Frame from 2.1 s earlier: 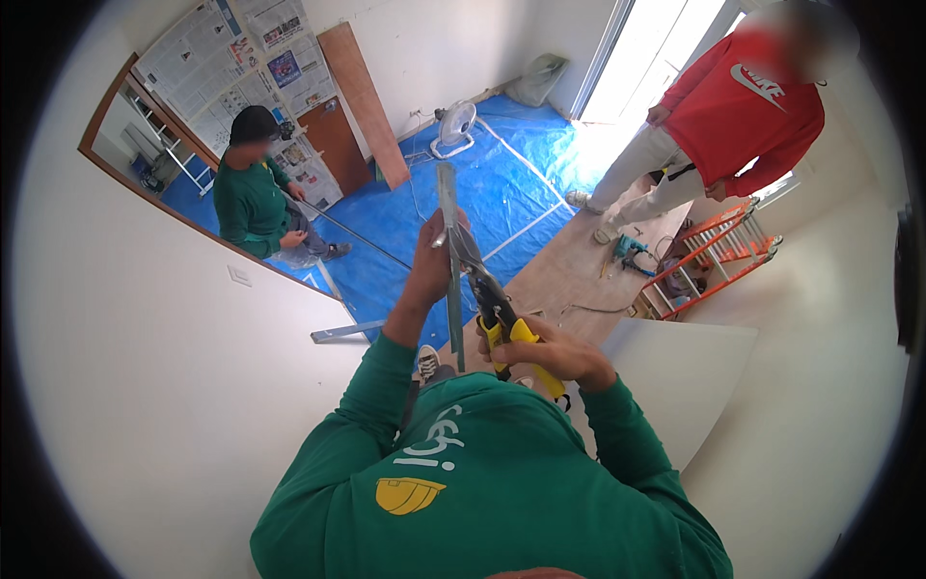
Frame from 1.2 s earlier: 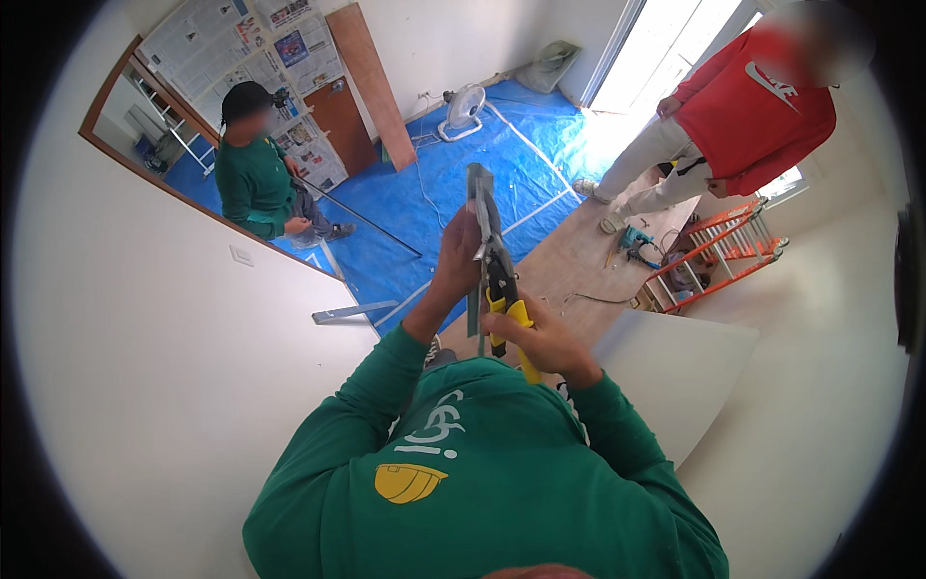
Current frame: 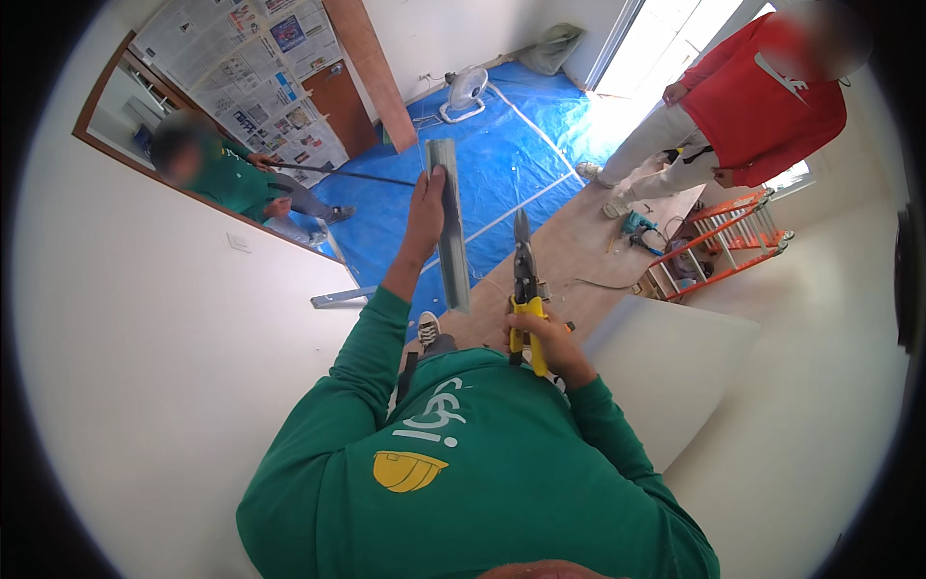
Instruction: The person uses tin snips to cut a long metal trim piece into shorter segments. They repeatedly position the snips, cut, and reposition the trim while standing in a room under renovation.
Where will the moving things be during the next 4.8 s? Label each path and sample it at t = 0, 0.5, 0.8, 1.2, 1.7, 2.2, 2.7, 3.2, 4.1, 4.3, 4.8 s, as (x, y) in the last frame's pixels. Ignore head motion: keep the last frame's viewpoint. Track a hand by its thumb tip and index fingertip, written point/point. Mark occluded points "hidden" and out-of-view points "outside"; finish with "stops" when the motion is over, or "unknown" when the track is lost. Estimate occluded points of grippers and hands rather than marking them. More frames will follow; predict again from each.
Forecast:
yellow-handled tin snips: (527, 289) (559, 314) (594, 310) (540, 284) (623, 248) (638, 190) (570, 335) (531, 313) (517, 306) (520, 307) (529, 309)
gray metal trim channel: (450, 226) (465, 269) (471, 273) (480, 242) (512, 340) (502, 274) (401, 194) (429, 145) (440, 138) (441, 140) (452, 142)
left hand: (435, 168)/(450, 178) (447, 224)/(463, 232) (457, 246)/(475, 250) (444, 219)/(488, 223) (447, 257)/(517, 299) (515, 301)/(502, 261) (378, 170)/(405, 167) (408, 111)/(432, 131) (406, 103)/(435, 122) (406, 108)/(442, 119) (421, 110)/(454, 122)
right hand: (510, 320)/(506, 312) (545, 341)/(538, 318) (576, 329)/(578, 308) (521, 311)/(527, 293) (601, 300)/(591, 261) (626, 215)/(614, 210) (566, 381)/(545, 336) (529, 375)/(522, 340) (516, 362)/(508, 335) (518, 366)/(511, 337) (527, 367)/(521, 338)

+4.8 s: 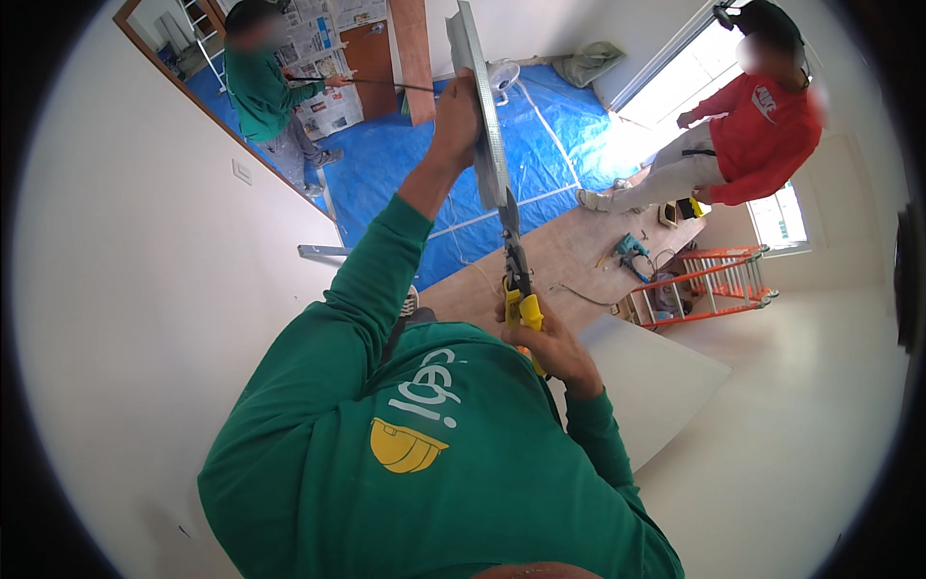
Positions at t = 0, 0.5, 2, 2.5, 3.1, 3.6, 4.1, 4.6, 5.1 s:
yellow-handled tin snips: (518, 278) (523, 280) (511, 277) (508, 264) (503, 263) (503, 254) (501, 248) (499, 249) (520, 284)
gray metal trim channel: (482, 106) (494, 102) (455, 102) (417, 77) (402, 63) (399, 59) (409, 60) (410, 61) (446, 46)
left hand: (461, 69)/(489, 88) (478, 63)/(502, 88) (435, 65)/(452, 79) (368, 54)/(400, 49) (359, 51)/(392, 53) (353, 46)/(392, 52) (364, 43)/(403, 51) (373, 56)/(404, 57) outside/(446, 10)
right hand: (505, 334)/(504, 306) (509, 333)/(508, 304) (505, 331)/(504, 297) (492, 316)/(491, 289) (480, 306)/(478, 281) (483, 304)/(480, 278) (477, 291)/(476, 271) (466, 289)/(468, 284) (502, 324)/(504, 321)

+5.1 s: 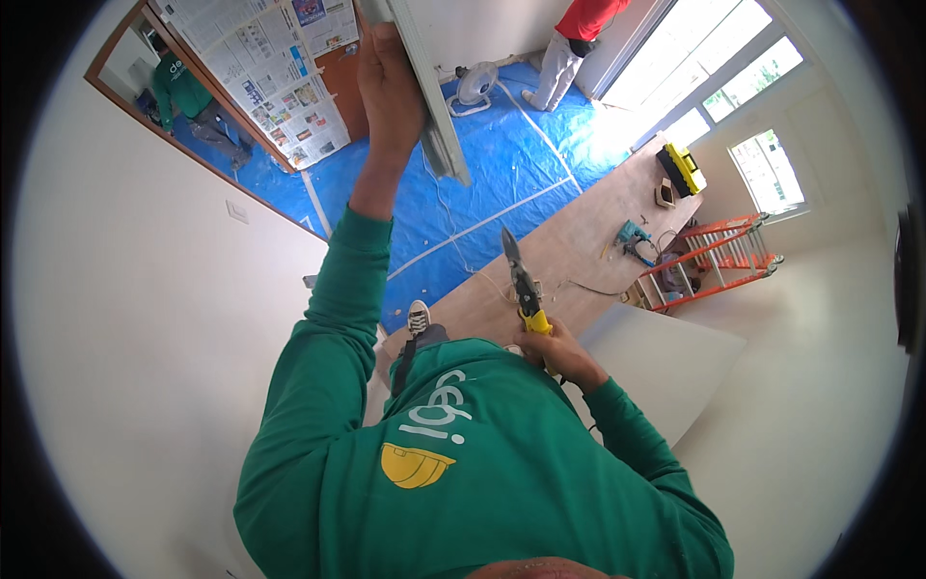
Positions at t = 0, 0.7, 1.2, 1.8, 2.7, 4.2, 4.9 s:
yellow-handled tin snips: (528, 298) (533, 281) (531, 274) (523, 270) (516, 262) (486, 259) (468, 281)
gray metal trim channel: (424, 80) (446, 98) (455, 100) (438, 98) (427, 102) (520, 179) (546, 218)
left hand: (383, 33)/(418, 41) (414, 59)/(440, 71) (420, 61)/(438, 79) (406, 76)/(420, 85) (394, 84)/(410, 91) (525, 147)/(517, 168) (549, 197)/(548, 207)
right hand: (516, 340)/(517, 336) (521, 324)/(517, 299) (522, 318)/(515, 298) (507, 310)/(503, 295) (494, 300)/(496, 290) (505, 287)/(511, 260) (496, 311)/(504, 287)

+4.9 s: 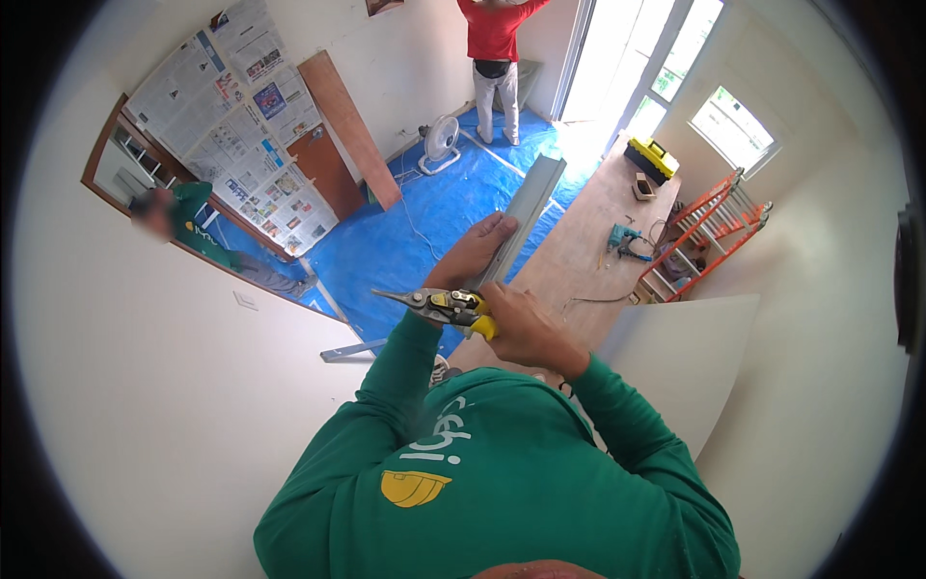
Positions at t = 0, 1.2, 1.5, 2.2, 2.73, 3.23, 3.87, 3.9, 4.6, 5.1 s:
yellow-handled tin snips: (457, 310) (475, 303) (478, 306) (491, 292) (490, 308) (504, 301) (513, 318) (507, 314) (499, 303) (511, 297)
gray metal trim channel: (512, 236) (503, 237) (479, 225) (494, 236) (498, 228) (512, 243) (495, 240) (492, 234) (496, 240) (489, 230)
left hand: (510, 217)/(514, 227) (502, 213)/(503, 227) (472, 201)/(474, 215) (491, 208)/(490, 223) (488, 210)/(490, 224) (520, 223)/(517, 230) (483, 220)/(486, 234) (481, 218)/(483, 232) (490, 218)/(491, 235) (481, 204)/(480, 220)
right hand: (490, 331)/(490, 307) (505, 319)/(503, 296) (506, 324)/(506, 297) (501, 324)/(510, 298) (515, 331)/(519, 303) (522, 324)/(527, 298) (527, 338)/(527, 307) (528, 335)/(527, 303) (514, 324)/(521, 297) (514, 319)/(524, 300)

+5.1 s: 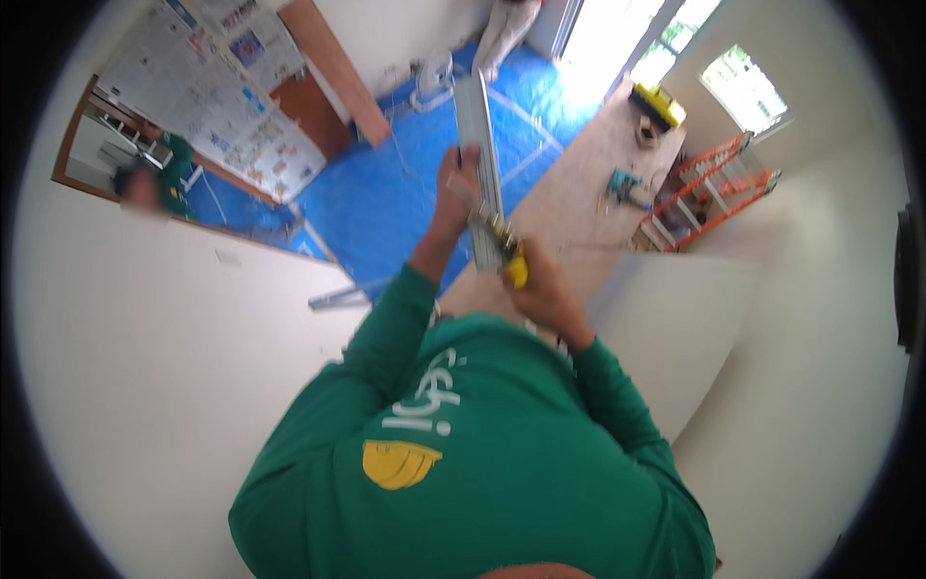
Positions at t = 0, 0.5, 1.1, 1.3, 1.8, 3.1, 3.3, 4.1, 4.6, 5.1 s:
yellow-handled tin snips: (503, 246) (532, 283) (519, 252) (513, 258) (573, 191) (579, 191) (575, 189) (539, 253) (530, 254) (527, 255)
gray metal trim channel: (480, 171) (424, 106) (400, 71) (391, 72) (409, 85) (454, 71) (537, 94) (451, 86) (472, 87) (474, 85)
left hand: (472, 142)/(470, 159) (389, 83)/(418, 88) (363, 59)/(399, 64) (356, 62)/(394, 66) (390, 65)/(404, 67) (439, 73)/(459, 74) (526, 105)/(521, 102) (424, 52)/(454, 69) (446, 50)/(475, 72) (449, 47)/(476, 72)
right hand: (506, 271)/(518, 249) (529, 328)/(528, 300) (509, 296)/(505, 280) (499, 307)/(495, 293) (537, 206)/(535, 190) (535, 191)/(543, 184) (532, 196)/(540, 193) (528, 290)/(530, 275) (521, 302)/(516, 277) (519, 304)/(512, 275)

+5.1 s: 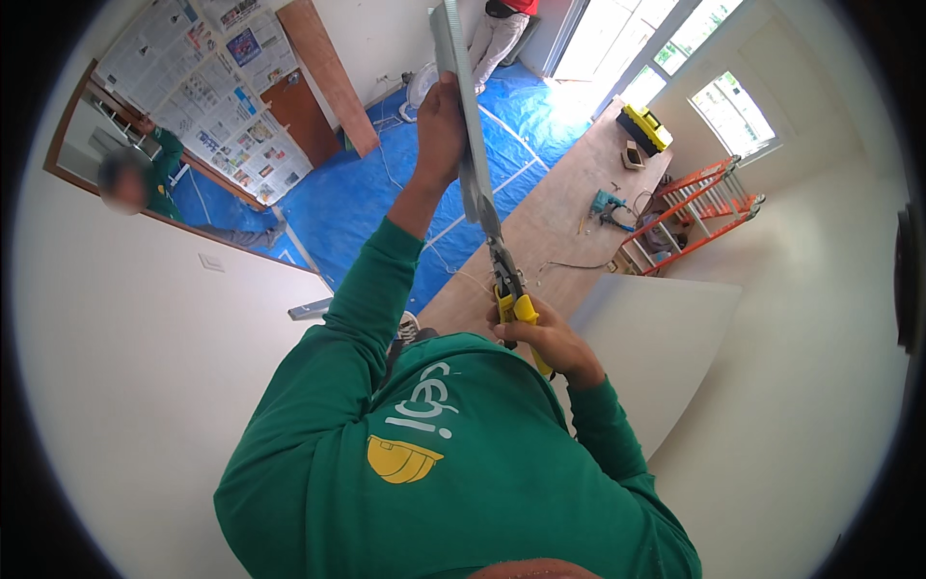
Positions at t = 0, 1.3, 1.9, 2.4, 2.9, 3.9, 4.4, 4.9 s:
yellow-handled tin snips: (508, 282) (503, 292) (504, 295) (500, 287) (499, 289) (491, 294) (494, 301) (504, 300)
gray metal trim channel: (466, 110) (465, 119) (442, 115) (448, 109) (461, 113) (435, 122) (430, 133) (429, 116)
left hand: (444, 71)/(468, 97) (440, 79)/(469, 105) (408, 76)/(439, 100) (418, 69)/(451, 96) (437, 73)/(466, 101) (413, 90)/(440, 115) (412, 100)/(437, 123) (405, 86)/(429, 105)
right hand: (498, 330)/(492, 301) (499, 343)/(484, 321) (503, 352)/(482, 320) (497, 337)/(483, 317) (490, 338)/(480, 313) (489, 339)/(476, 321) (497, 347)/(493, 332) (503, 344)/(503, 328)

